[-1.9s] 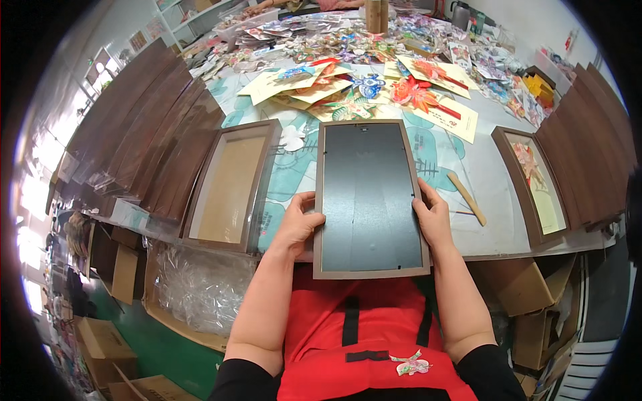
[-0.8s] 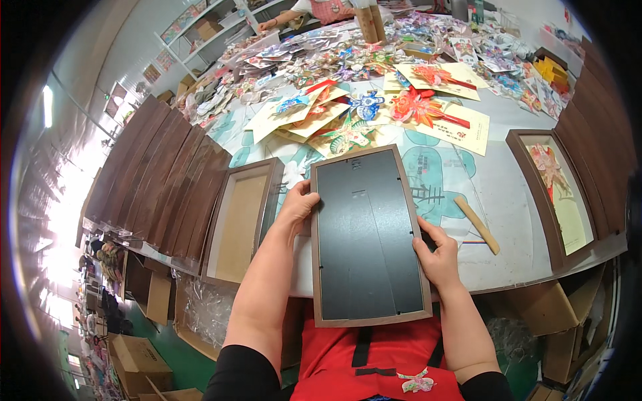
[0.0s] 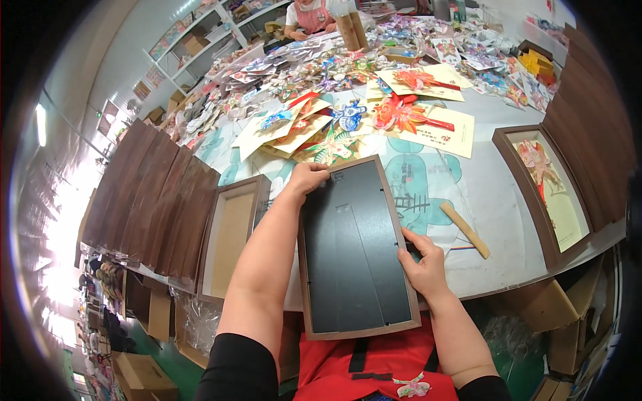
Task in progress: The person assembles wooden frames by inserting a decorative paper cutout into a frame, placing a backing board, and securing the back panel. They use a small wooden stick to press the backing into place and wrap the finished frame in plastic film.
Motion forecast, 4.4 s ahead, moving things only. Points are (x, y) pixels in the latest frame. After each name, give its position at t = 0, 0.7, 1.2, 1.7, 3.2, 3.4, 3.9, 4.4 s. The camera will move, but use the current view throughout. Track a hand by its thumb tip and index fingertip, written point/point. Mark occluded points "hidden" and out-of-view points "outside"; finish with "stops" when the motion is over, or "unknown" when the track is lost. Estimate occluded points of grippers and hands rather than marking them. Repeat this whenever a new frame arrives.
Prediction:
wooden frame with red paper kite: (355, 249) (354, 248) (356, 250) (355, 250) (347, 255) (364, 243) (437, 205) (366, 196)
left hand: (329, 175)/(327, 170) (375, 188)/(360, 161) (374, 191)/(361, 164) (376, 192)/(363, 162) (310, 327)/(311, 308) (363, 364)/(360, 313) (353, 248)/(350, 224) (304, 277)/(261, 223)
right hand: (402, 251)/(405, 229) (400, 249)/(402, 228) (399, 251)/(403, 230) (399, 250)/(402, 229) (382, 323)/(381, 284) (393, 329)/(403, 298) (512, 302)/(504, 258) (452, 305)/(440, 259)

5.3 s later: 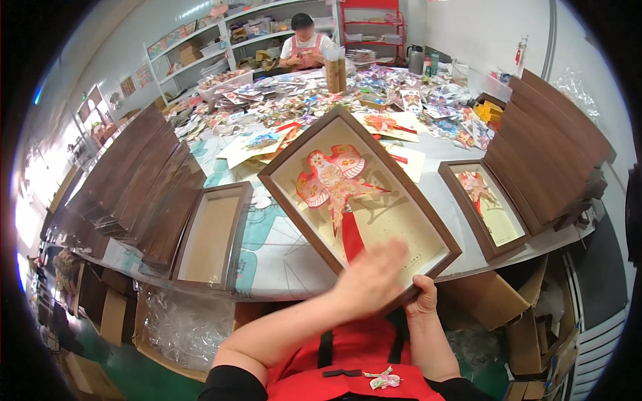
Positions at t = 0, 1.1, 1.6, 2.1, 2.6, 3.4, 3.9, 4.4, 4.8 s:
wooden frame with red paper kite: (359, 206) (354, 214) (362, 214) (477, 203) (496, 202) (495, 201) (495, 198) (470, 197) (470, 197)
empty wooden frame with black backing: (212, 238) (212, 238) (212, 238) (212, 238) (212, 238) (212, 238) (212, 238) (218, 243) (221, 250)
clear plastic film wrapper: (212, 238) (212, 238) (212, 238) (212, 238) (212, 238) (212, 238) (212, 238) (218, 243) (221, 250)
left hand: (397, 283)/(403, 249) (408, 278)/(419, 240) (413, 279)/(420, 246) (311, 245)/(356, 242) (291, 260)/(331, 255) (255, 290)/(279, 280) (222, 303)/(235, 300) (219, 280)/(217, 279) (224, 300)/(199, 295)
right hand: (415, 278)/(409, 254) (415, 279)/(407, 257) (417, 278)/(411, 256) (525, 241)/(518, 233) (529, 232)/(524, 230) (530, 229)/(525, 228) (538, 230)/(530, 242) (502, 245)/(504, 242) (435, 247)/(434, 242)

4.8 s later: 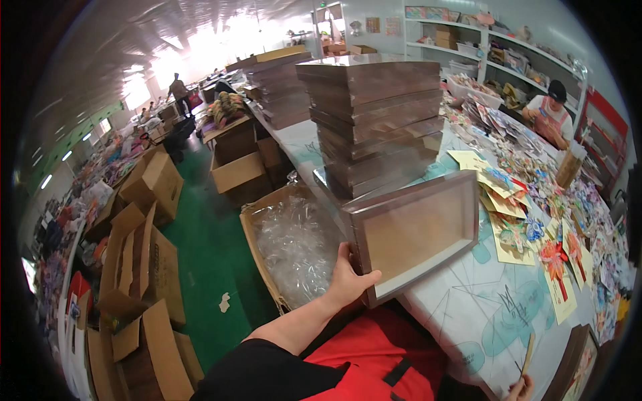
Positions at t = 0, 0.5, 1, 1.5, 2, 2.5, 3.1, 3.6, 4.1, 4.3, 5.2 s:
empty wooden frame with black backing: (416, 236) (460, 308) (472, 304) (473, 300) (483, 298) (483, 300) (481, 303) (483, 304) (484, 305) (483, 305) (491, 304)
clear plastic film wrapper: (416, 236) (460, 308) (472, 304) (473, 300) (483, 298) (483, 300) (481, 303) (483, 304) (484, 305) (483, 305) (491, 304)
long thin metal blade: hidden hidden hidden hidden hidden hidden (554, 371) (535, 337) (544, 348) (554, 356) (546, 365)
left hand: (378, 272)/(361, 247) (403, 325)/(406, 327) (410, 289)/(425, 285) (420, 285)/(416, 258) (440, 282)/(449, 256) (434, 281)/(445, 266) (437, 279)/(447, 268) (438, 280)/(448, 268) (439, 280)/(448, 268) (438, 280)/(447, 268) (448, 318)/(460, 309)
right hand: (522, 381)/(525, 377) (501, 340)/(489, 330) (474, 358)/(470, 355) (531, 362)/(531, 367) (540, 354)/(541, 358) (556, 367)/(557, 367) (536, 345)/(525, 341) (477, 322)/(468, 325) (483, 326)/(478, 329) (501, 337)/(495, 341) (537, 387)/(535, 391)

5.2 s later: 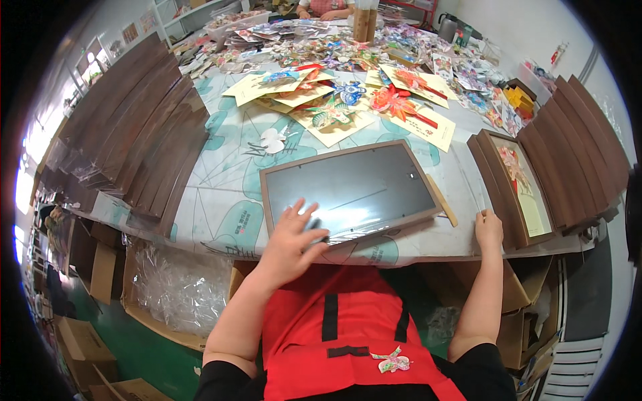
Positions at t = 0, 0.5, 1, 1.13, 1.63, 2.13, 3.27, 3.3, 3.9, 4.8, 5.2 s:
empty wooden frame with black backing: (349, 194) (350, 197) (348, 196) (345, 196) (347, 194) (344, 202) (336, 245) (335, 245) (348, 228) stops
clear plastic film wrapper: (349, 194) (352, 208) (348, 196) (345, 196) (347, 194) (321, 196) (305, 229) (304, 229) (297, 214) (296, 216) (290, 221)
long thin metal blade: (469, 190) (475, 208) stops
left hand: (318, 242)/(321, 224) (336, 248)/(339, 227) (374, 234)/(373, 204) (373, 235)/(373, 206) (371, 228)/(372, 206) (288, 193)/(279, 175) (318, 317)/(321, 291) (317, 323)/(321, 299) (305, 290)/(294, 270) (335, 318)/(339, 302) (334, 311)/(343, 288)
right hand: (481, 212)/(482, 215) (387, 233)/(390, 218) (394, 220)/(395, 201) (417, 205)/(419, 189) (426, 183)/(432, 174) (380, 208)/(384, 195) (386, 202)/(381, 198) (387, 202)/(381, 198) (403, 197)/(400, 192) stops

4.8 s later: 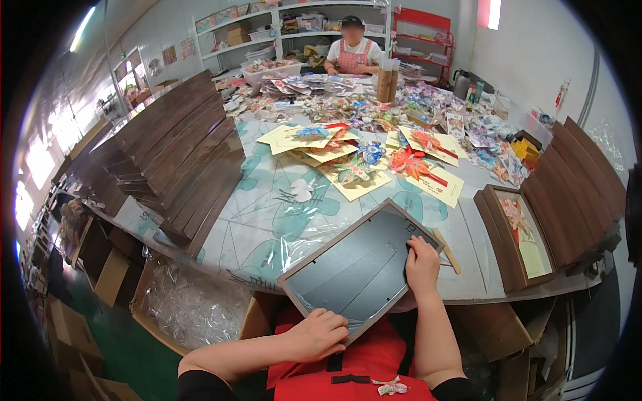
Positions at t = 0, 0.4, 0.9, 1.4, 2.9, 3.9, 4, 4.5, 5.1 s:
clear plastic film wrapper: (319, 256) (312, 260) (311, 258) (304, 257) (295, 238) (306, 251) (307, 251) (298, 253) (301, 255)
left hand: (343, 348)/(349, 334) (344, 341)/(354, 321) (353, 342)/(354, 324) (360, 347)/(350, 335) (309, 277)/(294, 281) (334, 341)/(321, 340) (325, 335)/(314, 336) (303, 334)/(300, 330) (309, 318)/(297, 293)
right hand: (413, 248)/(410, 243) (414, 249)/(411, 244) (413, 249)/(410, 244) (412, 250)/(409, 246) (410, 261)/(416, 248) (371, 318)/(371, 277) (369, 315)/(368, 275) (362, 314)/(369, 275) (366, 318)/(368, 281)

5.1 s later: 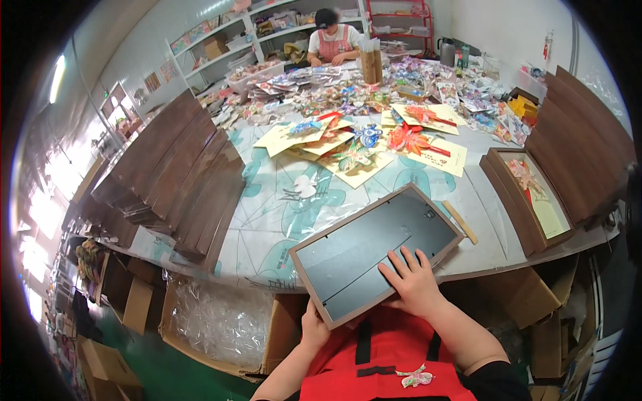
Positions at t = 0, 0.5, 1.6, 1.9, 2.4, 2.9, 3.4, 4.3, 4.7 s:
empty wooden frame with black backing: (376, 252) (388, 204) (442, 150) (364, 213) (360, 245) (364, 241) (366, 240) (361, 240) (359, 241)
clear plastic film wrapper: (311, 251) (340, 239) (212, 304) (219, 308) (219, 308) hidden hidden hidden hidden
flat wooden stick: (460, 222) (460, 222) (460, 222) (460, 222) (460, 222) (457, 217) (462, 224) (391, 262) (383, 266)
left hand: (333, 311)/(317, 289) (347, 247)/(347, 225) (200, 322)/(188, 317) (268, 316)/(252, 298) (231, 316)/(226, 303) (294, 291)/(291, 275) (309, 288)/(311, 274) (365, 287)/(354, 260) (366, 286)/(360, 265)
right hand: (389, 303)/(385, 265) (422, 256)/(434, 217) (470, 199)/(489, 178) (408, 257)/(404, 234) (365, 281)/(361, 273) (460, 227)/(461, 221) (484, 225)/(490, 221) (387, 261)/(403, 260) (381, 262)/(398, 263)

